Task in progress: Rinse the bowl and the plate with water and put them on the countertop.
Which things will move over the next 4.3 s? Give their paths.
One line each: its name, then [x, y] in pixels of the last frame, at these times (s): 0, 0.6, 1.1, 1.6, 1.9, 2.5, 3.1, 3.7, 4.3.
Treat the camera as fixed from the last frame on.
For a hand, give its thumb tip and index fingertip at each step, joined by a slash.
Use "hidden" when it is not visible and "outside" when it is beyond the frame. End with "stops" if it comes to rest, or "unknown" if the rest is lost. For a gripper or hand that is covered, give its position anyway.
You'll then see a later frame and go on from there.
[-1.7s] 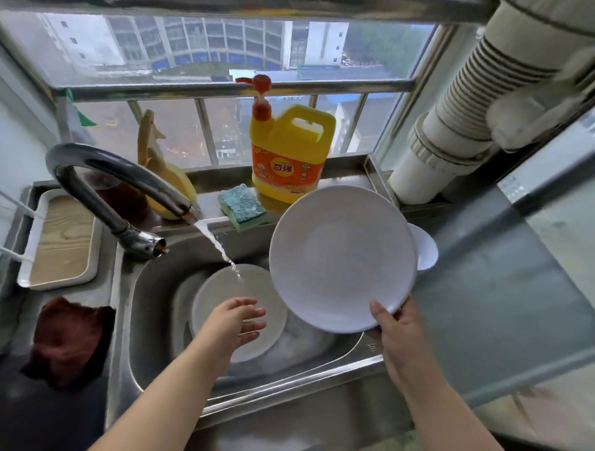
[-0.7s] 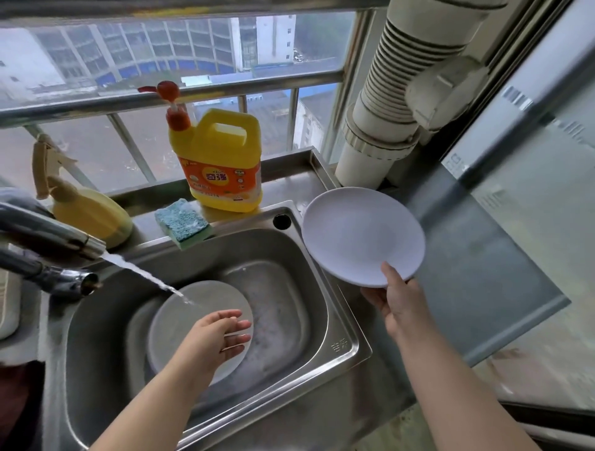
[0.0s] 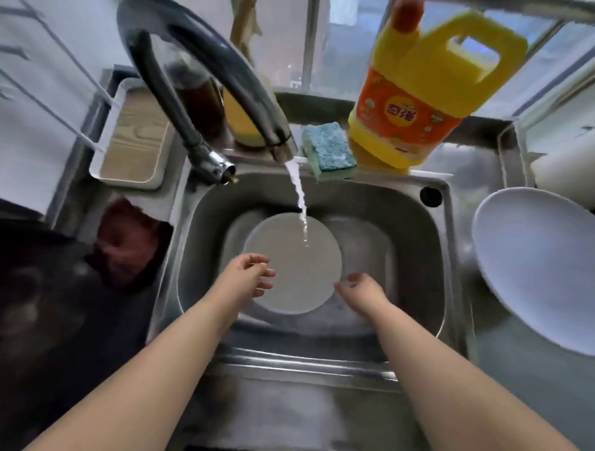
white round plate: [293, 263] [297, 265] [304, 273] [316, 276] [331, 266] [296, 238] [312, 279] [379, 240] [291, 222]
left hand: [260, 262]/[268, 262] [241, 272]/[248, 267] [237, 276]/[244, 273] [238, 273]/[249, 282] [265, 273]/[277, 269] [239, 249]/[240, 234] [240, 286]/[249, 287] [296, 267]/[309, 252] [220, 229]/[220, 202]
right hand: [336, 279]/[348, 277] [336, 281]/[343, 284] [345, 286]/[344, 282] [366, 294]/[362, 295] [378, 289]/[379, 279] [339, 277]/[331, 267] [373, 278]/[366, 280] [427, 272]/[435, 265] [335, 259]/[338, 243]

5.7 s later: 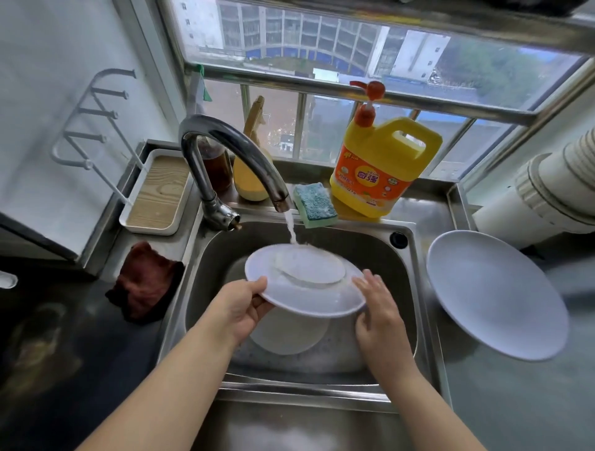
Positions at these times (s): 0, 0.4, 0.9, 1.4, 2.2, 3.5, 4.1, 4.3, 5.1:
white round plate: [306, 280] [306, 280] [321, 284] [307, 263] [266, 271] [318, 295] [275, 288] [269, 282] [309, 295]
left hand: [268, 281]/[276, 281] [268, 277]/[274, 271] [283, 278]/[292, 269] [274, 266]/[280, 257] [212, 267]/[222, 259] [255, 299]/[267, 297] [220, 279]/[228, 271] [212, 281]/[217, 268] [268, 267]/[274, 290]
right hand: [363, 313]/[352, 276] [354, 313]/[340, 310] [362, 327]/[354, 318] [360, 317]/[349, 308] [341, 291]/[328, 285] [377, 304]/[369, 296] [326, 309]/[315, 302] [322, 304]/[311, 295] [313, 322]/[303, 307]

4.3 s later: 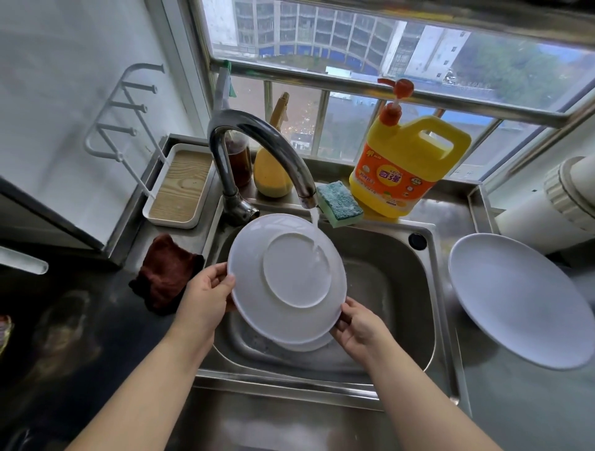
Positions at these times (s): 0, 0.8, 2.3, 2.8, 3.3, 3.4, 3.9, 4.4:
white round plate: [287, 278] [326, 292] [329, 287] [354, 256] [312, 260] [306, 268] [335, 294] [382, 303]
left hand: [233, 275]/[237, 262] [287, 263]/[292, 287] [266, 282]/[275, 288] [296, 287]/[300, 268] [257, 250]/[266, 235] [250, 254]/[259, 241] [268, 314]/[279, 322] [318, 335]/[329, 336]
right hand: [339, 302]/[328, 293] [332, 320]/[323, 305] [389, 291]/[382, 296] [412, 285]/[409, 278] [362, 294]/[354, 288] [359, 296]/[348, 293] [391, 290]/[388, 290] [452, 296]/[449, 302]

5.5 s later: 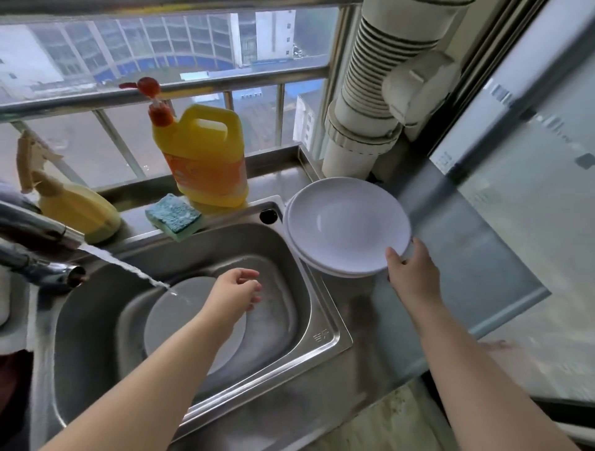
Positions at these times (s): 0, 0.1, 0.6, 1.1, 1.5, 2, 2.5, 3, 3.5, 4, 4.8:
white round plate: [188, 318] [188, 318] [188, 318] [200, 325] [195, 325] [203, 298] [212, 276] [145, 280] [151, 327] [204, 308] [171, 294]
left hand: [252, 283]/[258, 275] [244, 285]/[253, 279] [159, 328]/[166, 321] [127, 367]/[132, 358] [128, 361]/[129, 356] [153, 329]/[167, 332] [168, 326]/[173, 309] [79, 325]/[72, 310] [65, 359]/[76, 352] [145, 359]/[154, 350] [113, 330]/[115, 323]
right hand: [390, 247]/[410, 240] [398, 242]/[415, 239] [234, 308]/[241, 305] [239, 327]/[241, 328] [239, 315]/[234, 317] [246, 298]/[243, 295] [254, 306]/[252, 293] [203, 305]/[202, 300] [209, 304]/[207, 311] [245, 278]/[245, 277] [228, 296]/[218, 295]

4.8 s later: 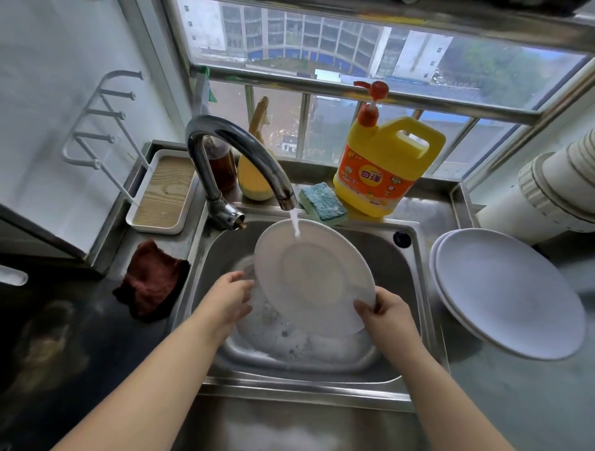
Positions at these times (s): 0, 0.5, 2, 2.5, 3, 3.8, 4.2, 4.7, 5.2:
white round plate: [314, 276] [309, 292] [305, 249] [274, 255] [284, 281] [335, 301] [311, 301] [299, 295] [309, 299]
left hand: [251, 280]/[249, 273] [260, 291]/[267, 290] [259, 249]/[266, 236] [217, 264]/[223, 250] [224, 290]/[231, 275] [276, 314]/[281, 307] [256, 323]/[263, 314] [245, 319]/[249, 311] [261, 310]/[265, 307]
right hand: [356, 301]/[351, 297] [368, 310]/[353, 284] [369, 336]/[365, 327] [346, 313]/[337, 308] [345, 297]/[332, 291] [398, 317]/[386, 307] [370, 303]/[359, 296] [346, 283]/[334, 280] [315, 329]/[304, 324]

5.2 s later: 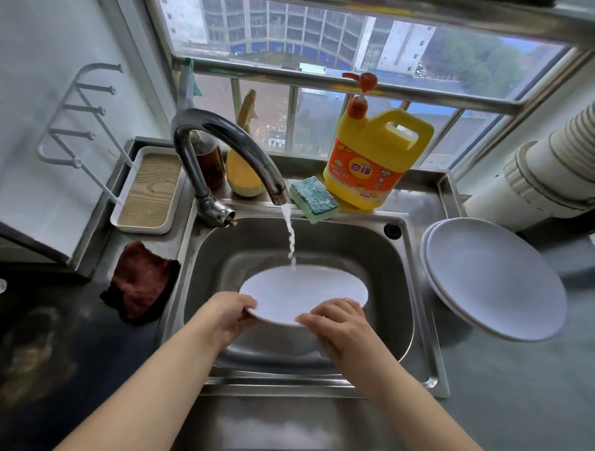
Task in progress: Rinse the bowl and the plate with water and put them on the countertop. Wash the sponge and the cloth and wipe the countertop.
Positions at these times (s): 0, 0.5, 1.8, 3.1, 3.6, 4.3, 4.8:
white round plate: [303, 294] [296, 276] [338, 248] [487, 277] [485, 272] stops
green-blue sponge: [314, 199] [314, 199] [314, 199] [314, 199] [314, 199] [314, 199] [302, 184]
left hand: [255, 307]/[259, 304] [247, 284]/[248, 269] [265, 267]/[263, 249] [304, 295]/[314, 292] [294, 296]/[303, 293] [228, 242]/[230, 246] [242, 244]/[243, 244]
right hand: [311, 324]/[300, 319] [346, 303]/[353, 291] [369, 307]/[386, 291] [533, 319]/[529, 324] [560, 325]/[585, 341] [307, 281]/[302, 284] [300, 197]/[322, 175]

